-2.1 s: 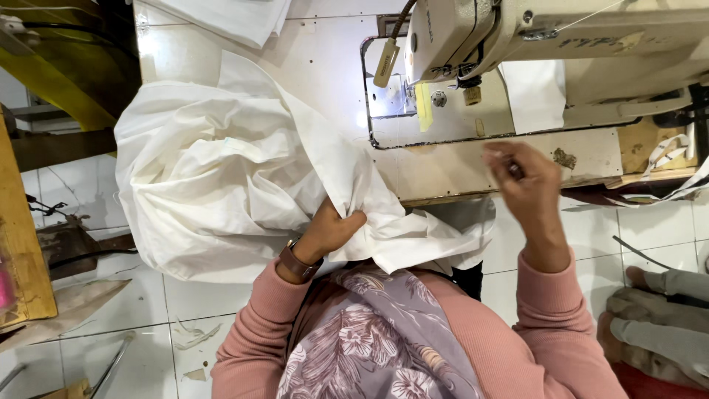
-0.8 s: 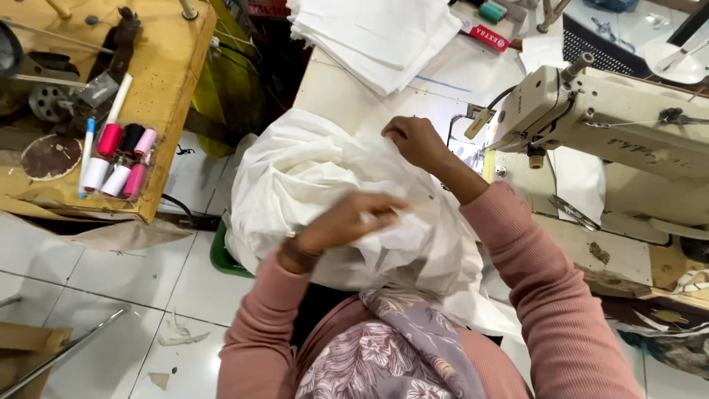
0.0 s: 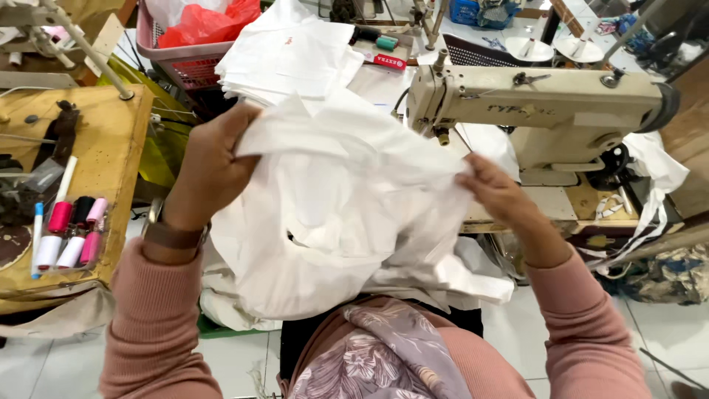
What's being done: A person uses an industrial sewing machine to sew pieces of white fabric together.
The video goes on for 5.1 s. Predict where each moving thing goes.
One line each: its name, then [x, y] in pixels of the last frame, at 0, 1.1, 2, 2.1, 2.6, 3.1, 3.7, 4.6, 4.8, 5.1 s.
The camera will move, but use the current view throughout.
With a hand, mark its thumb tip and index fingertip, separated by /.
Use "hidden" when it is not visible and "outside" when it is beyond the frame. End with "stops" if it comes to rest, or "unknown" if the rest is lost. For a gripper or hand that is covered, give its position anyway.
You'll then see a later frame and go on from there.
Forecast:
white fabric garment: [343, 205] [379, 229] [376, 213] [376, 214] [394, 218] [415, 206] [430, 226] [396, 225] [406, 214] [409, 206]
left hand: [266, 145]/[272, 134] [403, 189]/[416, 176] [410, 154]/[402, 155] [410, 154]/[403, 155] [359, 121]/[360, 115] [369, 208]/[374, 215] [344, 282]/[339, 273] [370, 193]/[377, 175] [385, 177]/[389, 163] [386, 168]/[387, 153]
right hand: [459, 188]/[460, 191] [417, 242]/[402, 243] [404, 217]/[395, 216] [403, 218]/[395, 216] [417, 193]/[411, 187] [458, 148]/[457, 143] [483, 164]/[482, 161] [431, 166]/[415, 157] [440, 158]/[445, 160] [442, 159]/[445, 152]

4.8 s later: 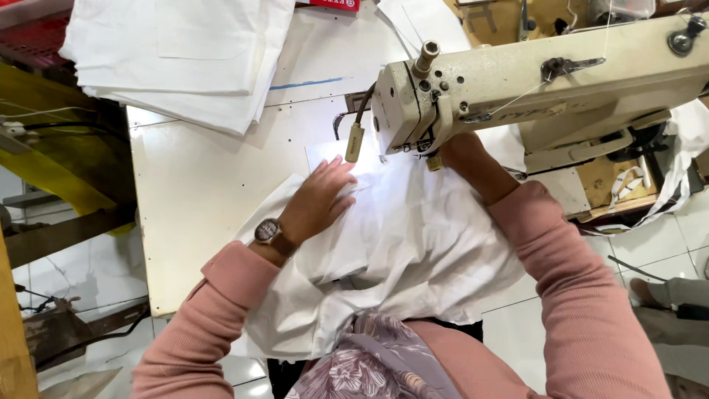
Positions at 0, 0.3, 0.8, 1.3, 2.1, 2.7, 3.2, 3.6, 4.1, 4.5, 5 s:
left hand: [354, 200]/[357, 179] [354, 190]/[354, 172] [348, 210]/[338, 212] [332, 207]/[336, 175] [358, 201]/[374, 190] [368, 230]/[385, 209] [378, 222]/[377, 205] [373, 192]/[371, 189] [378, 194]/[375, 189] [373, 200]/[371, 193] [373, 201]/[375, 190]
right hand: [422, 156]/[428, 158] [425, 162]/[428, 149] [422, 215]/[412, 211] [420, 260]/[406, 254] [405, 212]/[388, 198] [399, 206]/[391, 203] [394, 194]/[388, 191] [390, 187]/[387, 185] [389, 196]/[388, 193] [398, 205]/[399, 197] [393, 195]/[389, 192]

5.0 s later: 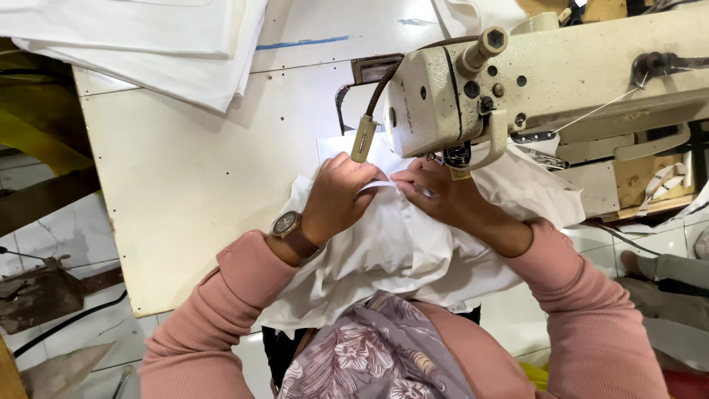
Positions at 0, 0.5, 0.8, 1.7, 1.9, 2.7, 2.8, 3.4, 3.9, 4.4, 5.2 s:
left hand: [378, 191]/[381, 179] [384, 188]/[381, 182] [381, 187]/[379, 184] [386, 229]/[398, 194] [385, 234]/[402, 202] [388, 238]/[401, 197] [388, 237]/[392, 193] [353, 274]/[360, 227] [314, 198]/[299, 198] [343, 229]/[359, 197] [379, 211]/[395, 196]
right hand: [402, 186]/[398, 182] [390, 191]/[399, 186] [391, 189]/[401, 185] [413, 190]/[400, 180] [418, 186]/[398, 169] [415, 195]/[403, 187] [416, 195]/[404, 188] [403, 208]/[389, 196] [404, 211]/[386, 199] [409, 209]/[386, 203] [414, 194]/[405, 188]

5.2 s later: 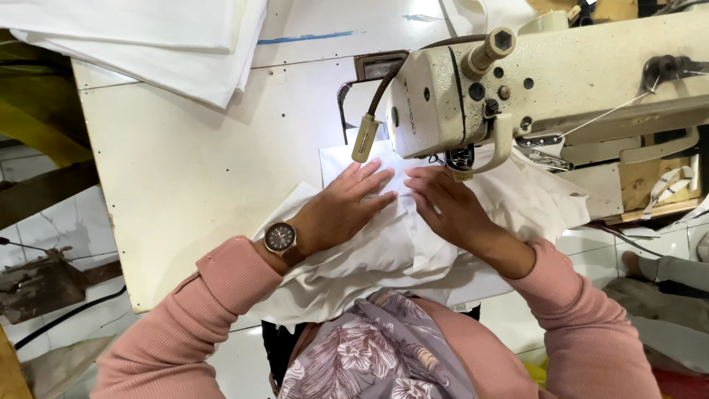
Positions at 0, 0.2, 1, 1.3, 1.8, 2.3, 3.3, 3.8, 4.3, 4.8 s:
left hand: [379, 210]/[396, 195] [376, 210]/[399, 201] [379, 213]/[399, 187] [380, 214]/[388, 192] [378, 218]/[391, 197] [382, 182]/[378, 179] [397, 199]/[398, 180] [377, 202]/[376, 200] [372, 184]/[381, 180] [389, 181]/[389, 183]
right hand: [415, 193]/[406, 187] [413, 195]/[408, 190] [418, 198]/[402, 182] [420, 198]/[400, 186] [423, 197]/[408, 183] [418, 192]/[420, 185] [403, 191]/[404, 188] [404, 187]/[399, 183] [407, 180]/[406, 180] [407, 182]/[405, 173]

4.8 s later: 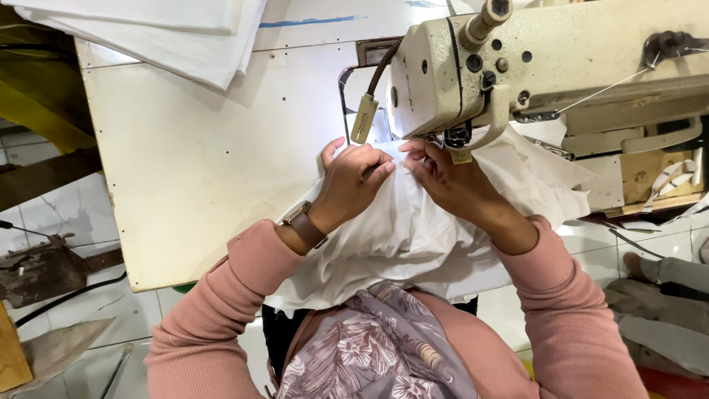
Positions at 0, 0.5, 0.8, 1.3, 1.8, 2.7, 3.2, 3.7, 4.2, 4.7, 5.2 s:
white fabric garment: [408, 222] [407, 221] [407, 221] [406, 223] [402, 223] [403, 223] [404, 225] [404, 224] [408, 221] [432, 220] [419, 227]
metal thread snips: [549, 149] [549, 149] [549, 149] [549, 149] [549, 149] [549, 149] [549, 149] [549, 149] [549, 149] [549, 149] [533, 139]
left hand: [391, 165]/[391, 168] [396, 162]/[390, 168] [394, 161]/[389, 169] [396, 163]/[389, 171] [395, 164]/[388, 174] [395, 182]/[389, 175] [392, 188]/[385, 183] [398, 185]/[389, 176] [400, 183]/[393, 175] [401, 183]/[401, 187] [389, 177]/[389, 169]
right hand: [409, 166]/[407, 157] [408, 178]/[411, 156] [410, 177]/[415, 165] [412, 177]/[404, 174] [411, 180]/[399, 185] [401, 178]/[405, 173] [405, 183]/[409, 182] [406, 179]/[404, 179] [406, 173]/[407, 175] [569, 159]/[567, 144] [542, 147]/[544, 134]

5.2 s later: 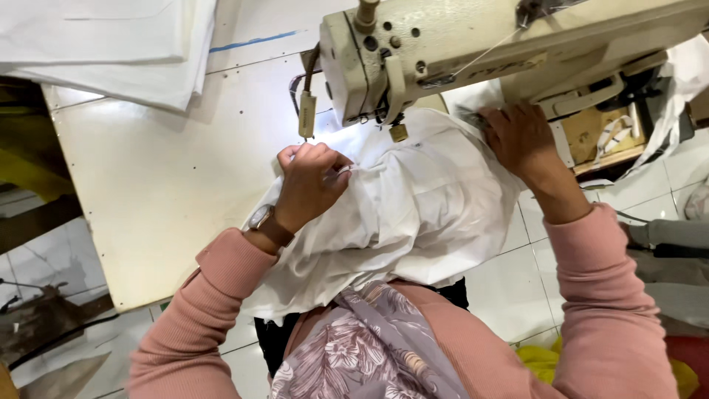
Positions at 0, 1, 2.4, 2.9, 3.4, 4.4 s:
white fabric garment: [382, 216] [369, 197] [367, 204] [364, 211] [360, 213] [381, 205]
metal thread snips: [474, 120] [363, 198] [365, 202] [385, 189] [373, 166] [531, 127]
left hand: [347, 174]/[345, 166] [345, 181]/[342, 191] [350, 182]/[349, 186] [344, 178]/[343, 179] [346, 177]/[344, 179] [333, 214]/[350, 198]
right hand: [486, 127]/[485, 115] [370, 190]/[368, 209] [376, 197]/[373, 214] [371, 193]/[366, 174] [355, 172]/[358, 172] [537, 138]/[541, 121]

